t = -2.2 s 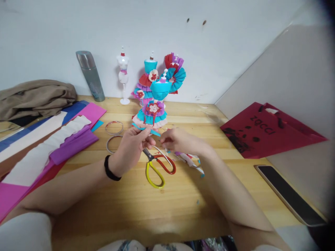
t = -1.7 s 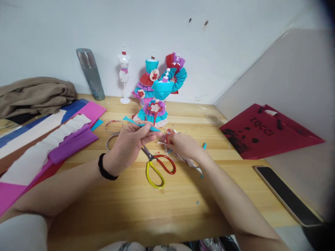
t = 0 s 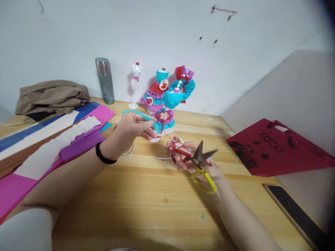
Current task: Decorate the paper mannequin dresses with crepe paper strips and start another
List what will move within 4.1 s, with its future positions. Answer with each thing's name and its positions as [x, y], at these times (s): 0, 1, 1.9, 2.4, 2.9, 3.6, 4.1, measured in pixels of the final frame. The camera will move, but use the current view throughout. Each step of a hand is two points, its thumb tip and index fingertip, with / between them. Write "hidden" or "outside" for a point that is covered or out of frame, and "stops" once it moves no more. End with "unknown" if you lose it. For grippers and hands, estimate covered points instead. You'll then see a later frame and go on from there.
scissors with red and yellow handles: [197, 163] [182, 137] [162, 153] [163, 151] [171, 145] [183, 143] [181, 143]
narrow turquoise crepe paper strip: [139, 114] [160, 132] [151, 117] [154, 120] [155, 123] [162, 133] [159, 130]
left hand: [160, 123]/[157, 128] [166, 139]/[163, 138] [155, 125]/[150, 108] [156, 128]/[152, 112] [161, 132]/[154, 118] [170, 144]/[165, 133] [167, 140]/[164, 123]
right hand: [199, 165]/[177, 147] [162, 140]/[169, 129] [153, 153]/[148, 145] [152, 149]/[151, 144] [159, 144]/[159, 137] [165, 143]/[168, 134] [165, 142]/[164, 134]

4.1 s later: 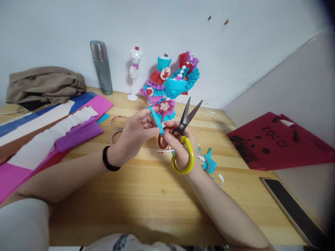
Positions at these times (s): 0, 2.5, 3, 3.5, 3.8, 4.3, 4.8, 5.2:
scissors with red and yellow handles: [181, 134] [163, 141] stops
narrow turquoise crepe paper strip: [158, 121] [150, 111] [150, 110] [150, 111] stops
left hand: [166, 131]/[163, 113] [154, 121]/[150, 108] [153, 121]/[150, 109] [154, 121]/[152, 115] [153, 120]/[151, 110] [154, 124]/[154, 109] [156, 128]/[157, 111] [156, 129]/[158, 112]
right hand: [164, 133]/[163, 125] [150, 142]/[158, 147] stops

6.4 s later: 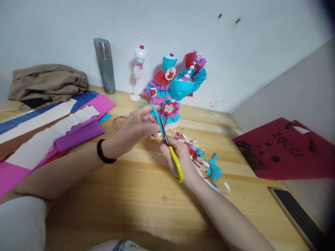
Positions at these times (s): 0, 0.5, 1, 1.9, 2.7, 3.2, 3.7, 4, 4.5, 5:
scissors with red and yellow handles: [167, 144] [165, 144] [165, 144] [167, 143] [178, 143] [176, 145] [193, 135] [193, 135] [193, 136] [185, 139]
narrow turquoise crepe paper strip: [157, 114] [155, 114] [158, 117] [158, 120] [160, 122] [158, 122] [168, 142] [171, 146] [169, 144] [168, 133]
left hand: [161, 129]/[163, 114] [159, 127]/[158, 112] [160, 131]/[160, 117] [159, 130]/[162, 112] [164, 135]/[167, 120] [167, 129]/[163, 120] [172, 152]/[179, 128] [171, 156]/[181, 129] [171, 147]/[173, 128] [169, 138]/[170, 117]
right hand: [154, 144]/[163, 153] [156, 146]/[160, 154] [155, 146]/[162, 153] [156, 144]/[163, 155] [163, 141]/[165, 142] [163, 141]/[164, 143] [172, 134]/[178, 132] [172, 134]/[178, 132] [171, 135]/[177, 132] [176, 135]/[169, 137]

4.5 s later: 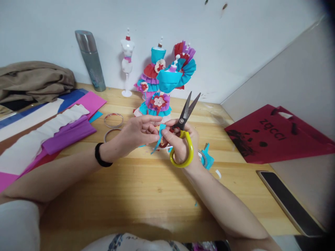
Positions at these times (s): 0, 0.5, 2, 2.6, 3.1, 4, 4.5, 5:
scissors with red and yellow handles: [181, 128] [174, 131] [156, 140] [157, 139] [157, 140] [157, 139] stops
narrow turquoise crepe paper strip: [160, 138] [157, 127] [151, 125] [151, 126] stops
left hand: [161, 140]/[163, 122] [158, 132]/[159, 111] [150, 127]/[150, 108] [151, 126]/[150, 109] [151, 127]/[151, 109] [151, 130]/[154, 111] stops
right hand: [160, 129]/[167, 125] [164, 128]/[159, 131] [144, 142]/[144, 144] [144, 142]/[144, 145] [144, 141]/[150, 151] [145, 141]/[145, 146] [146, 141]/[146, 146] [148, 138]/[154, 150]

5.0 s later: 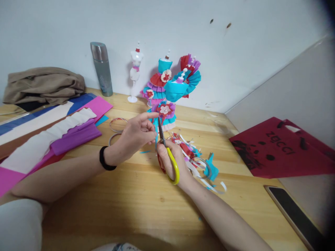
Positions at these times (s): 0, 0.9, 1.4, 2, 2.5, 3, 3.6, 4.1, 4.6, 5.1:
scissors with red and yellow handles: [164, 144] [160, 149] [160, 149] [159, 147] [159, 148] [155, 160] [153, 175] stops
narrow turquoise crepe paper strip: [157, 135] [154, 133] [155, 134] [153, 127] [150, 124] [140, 112] [150, 127] [154, 139] [154, 139] [162, 125]
left hand: [157, 136]/[160, 117] [154, 127]/[154, 111] [154, 129]/[154, 112] [152, 129]/[153, 113] [147, 120]/[148, 106] [137, 107]/[137, 91] [150, 120]/[151, 107] [157, 128]/[155, 120] [155, 127]/[152, 123] [152, 115]/[155, 117]
right hand: [154, 144]/[158, 157] [152, 149]/[152, 157] [148, 148]/[150, 156] [150, 146]/[154, 157] [152, 150]/[148, 157] [143, 160]/[150, 162] [158, 177]/[155, 169] [151, 149]/[153, 151] [154, 144]/[155, 145] [161, 138]/[169, 140]

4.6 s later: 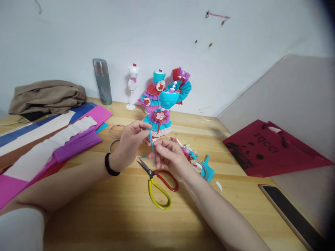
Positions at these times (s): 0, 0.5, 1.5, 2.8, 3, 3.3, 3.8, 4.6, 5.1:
narrow turquoise crepe paper strip: [152, 142] [158, 129] [163, 108] stops
left hand: [153, 132]/[150, 128] [150, 121]/[152, 123] [154, 102]/[157, 104] [159, 103]/[158, 105] stops
right hand: [152, 147]/[153, 149] [158, 141]/[166, 143] [173, 110]/[171, 114] [170, 112]/[172, 114] [170, 112]/[172, 113] [170, 110]/[171, 113] [169, 110]/[171, 113] [170, 110]/[172, 113] [167, 113]/[170, 114]

